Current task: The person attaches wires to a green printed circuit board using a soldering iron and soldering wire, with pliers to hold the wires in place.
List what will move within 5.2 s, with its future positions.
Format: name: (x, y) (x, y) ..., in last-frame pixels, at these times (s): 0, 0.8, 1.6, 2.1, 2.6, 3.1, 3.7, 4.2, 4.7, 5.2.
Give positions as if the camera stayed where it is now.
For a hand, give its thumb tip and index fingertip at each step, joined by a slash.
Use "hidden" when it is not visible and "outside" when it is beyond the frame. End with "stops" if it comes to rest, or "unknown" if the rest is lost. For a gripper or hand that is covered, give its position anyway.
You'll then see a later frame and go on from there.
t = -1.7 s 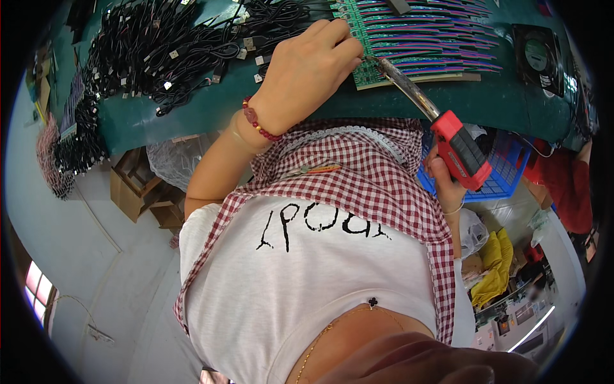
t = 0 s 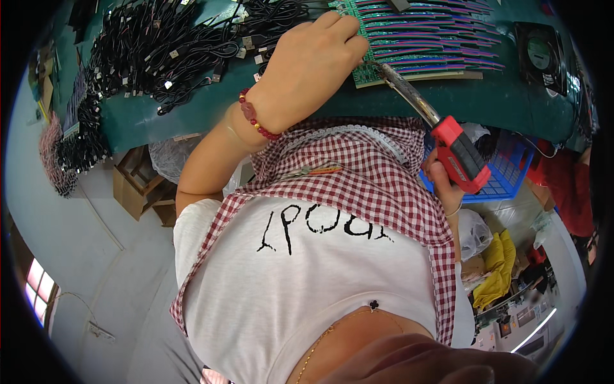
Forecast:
red soldering gun: (455, 148) (461, 148) (490, 136) (500, 126) (472, 71) (486, 59) (471, 63) (464, 55) (443, 59) (483, 128)
coiled black USB cable: hidden hidden (223, 38) (203, 19) (314, 43) (352, 98) (354, 94) (357, 92) (380, 90) hidden
left hand: (353, 58)/(352, 50) (352, 58)/(349, 52) (233, 40)/(221, 37) (197, 17)/(221, 0) (292, 31)/(291, 16) (375, 95)/(372, 94) (381, 87)/(380, 92) (369, 89)/(368, 83) (374, 89)/(375, 82) (353, 70)/(354, 64)
right hand: (426, 167)/(435, 146) (435, 163)/(441, 140) (469, 150)/(463, 123) (473, 137)/(470, 105) (406, 87)/(430, 52) (425, 70)/(444, 43) (408, 83)/(413, 73) (408, 80)/(410, 72) (394, 94)/(399, 85) (447, 138)/(455, 114)

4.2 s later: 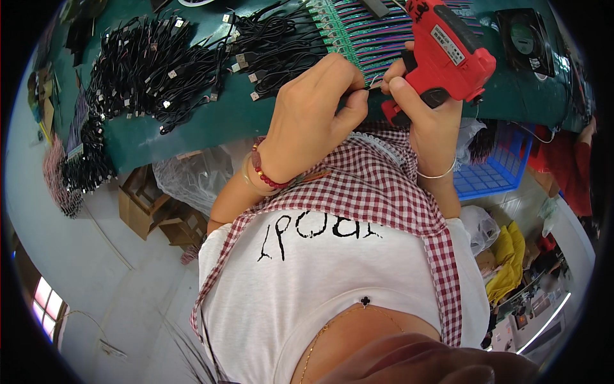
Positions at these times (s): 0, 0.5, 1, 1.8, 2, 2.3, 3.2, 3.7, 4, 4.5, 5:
red soldering gun: (443, 50) (423, 57) (473, 119) (448, 149) (455, 149) (452, 150) (453, 153) (476, 136) (482, 128) (444, 53) (454, 51)
coiled black USB cable: (345, 99) (367, 95) hidden hidden hidden hidden hidden (278, 82) (278, 82) hidden hidden
coiled black USB cable: hidden hidden hidden hidden hidden hidden hidden hidden (197, 35) (321, 95) (329, 94)
left hand: (356, 95)/(354, 89) (361, 95)/(360, 88) (341, 79)/(341, 72) stops
right hand: (392, 81)/(394, 74) (380, 97)/(385, 88) (439, 134)/(445, 109) (423, 166)/(428, 144) (429, 166)/(433, 139) (426, 168)/(430, 143) (427, 170)/(432, 142) (450, 148)/(450, 122) (456, 139)/(454, 114) (382, 88)/(394, 46) (402, 73)/(415, 45)

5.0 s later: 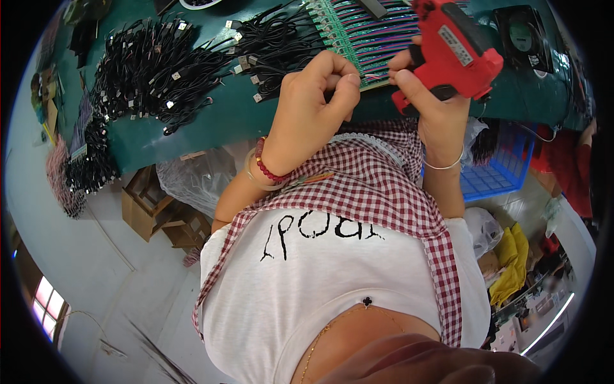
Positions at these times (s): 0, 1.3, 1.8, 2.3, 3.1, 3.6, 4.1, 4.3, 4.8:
red soldering gun: (453, 50) (427, 55) (479, 135) (451, 155) (450, 161) (449, 160) (460, 160) (459, 155) (502, 83)
coiled black USB cable: (331, 94) (367, 93) (271, 114) (276, 115) (275, 114) (272, 109) (272, 107) (271, 106) (282, 111)
left hand: (353, 81)/(348, 81) (351, 95)/(355, 88) (350, 87)/(345, 83) (350, 86)/(347, 84) (349, 84)/(344, 82) (348, 82)/(343, 79) (347, 81)/(342, 78) (346, 80)/(342, 78) (331, 98)/(328, 84)
right hand: (402, 73)/(414, 45) (385, 98)/(390, 67) (454, 150)/(452, 128) (423, 170)/(428, 154) (424, 175)/(427, 164) (422, 175)/(426, 162) (429, 174)/(433, 155) (431, 169)/(434, 149) (492, 101)/(472, 69)

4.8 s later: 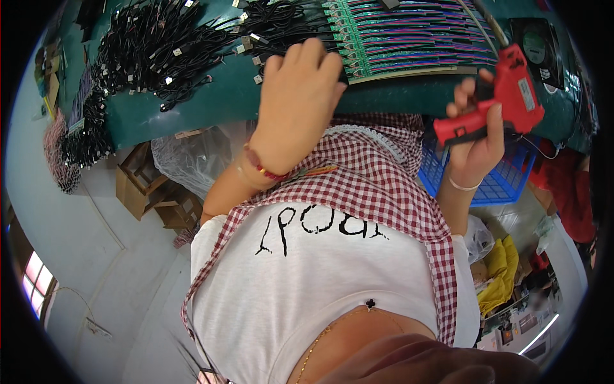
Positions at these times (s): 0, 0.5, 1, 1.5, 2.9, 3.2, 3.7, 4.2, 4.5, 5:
red soldering gun: (513, 91) (470, 4) (470, 4) (464, 2) (456, 7) (460, 8) (458, 7) (458, 8) (459, 13) (454, 9)
green circuit board panel with purple wires: (395, 36) (377, 27) (373, 26) (369, 26) (368, 30) (367, 27) (367, 28) (367, 29) stops
coiled black USB cable: (280, 95) (289, 100) (297, 106) (297, 106) (297, 106) (297, 106) (297, 106) (297, 106) (297, 106) hidden
left hand: (335, 86)/(333, 71) outside (352, 2)/(325, 0) (344, 1)/(324, 1) (332, 1)/(334, 0) (347, 52)/outside unknown
right hand: (502, 108)/(484, 73) (456, 13)/outside (449, 14)/outside (442, 15)/outside (433, 17)/(421, 0) (439, 19)/outside (440, 17)/outside (438, 16)/outside (437, 17)/outside (432, 14)/outside

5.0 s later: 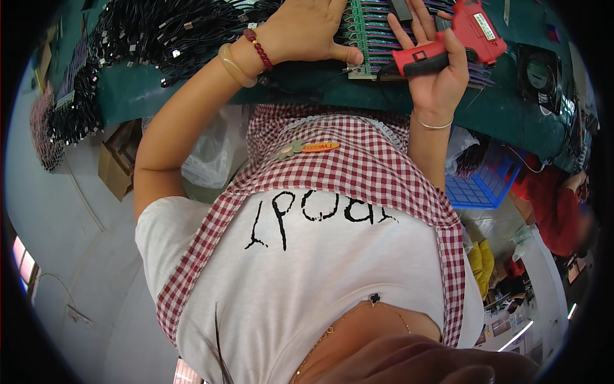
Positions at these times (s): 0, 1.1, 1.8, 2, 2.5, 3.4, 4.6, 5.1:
red soldering gun: (475, 32) (490, 17) (502, 39) (505, 43) (503, 43) hidden (494, 40) (499, 38)
green circuit board panel with purple wires: (382, 34) (341, 16) (72, 83) (73, 77) (70, 85) (72, 75) stops
green circuit board panel with purple wires: hidden (389, 38) (389, 38) (389, 38) (389, 38) (406, 32) (409, 18) (407, 9)
left hand: (355, 52)/outside outside (48, 119)/(48, 117) (54, 107)/(49, 110) (85, 98)/(67, 97) (382, 6)/outside outside outside
right hand: (454, 32)/(449, 13) (475, 25)/(460, 4) (484, 46)/(473, 22) (483, 45)/(471, 21) (484, 49)/(474, 26) unknown

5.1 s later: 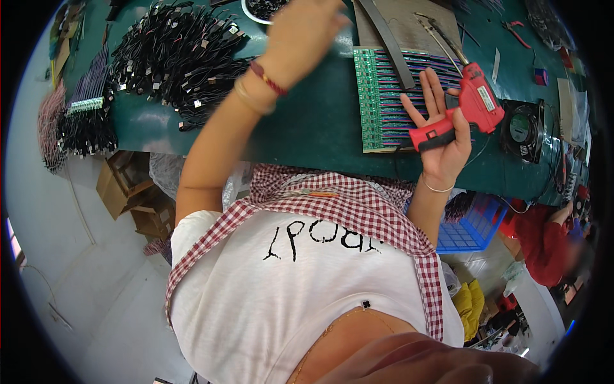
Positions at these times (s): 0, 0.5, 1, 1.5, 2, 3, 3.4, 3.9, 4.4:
red soldering gun: (478, 100) (501, 122) (456, 103) (472, 118) (479, 121) (475, 125) (439, 119) (442, 120) (465, 117)
small black component: hidden hidden (385, 111) hidden hidden hidden (393, 149) (388, 146) (351, 57)
left hand: (342, 23)/(340, 7) outside (375, 109)/(375, 101) outside outside (324, 80)/(326, 72) (392, 157)/(386, 143) (381, 145)/(379, 139) (346, 54)/(342, 60)
right hand: (458, 110)/(452, 90) (479, 132)/(475, 107) (419, 127)/(425, 97) (435, 135)/(443, 109) (445, 136)/(451, 109) (444, 144)/(448, 117) (400, 146)/(414, 115) (392, 147)/(413, 115) (438, 134)/(440, 115)

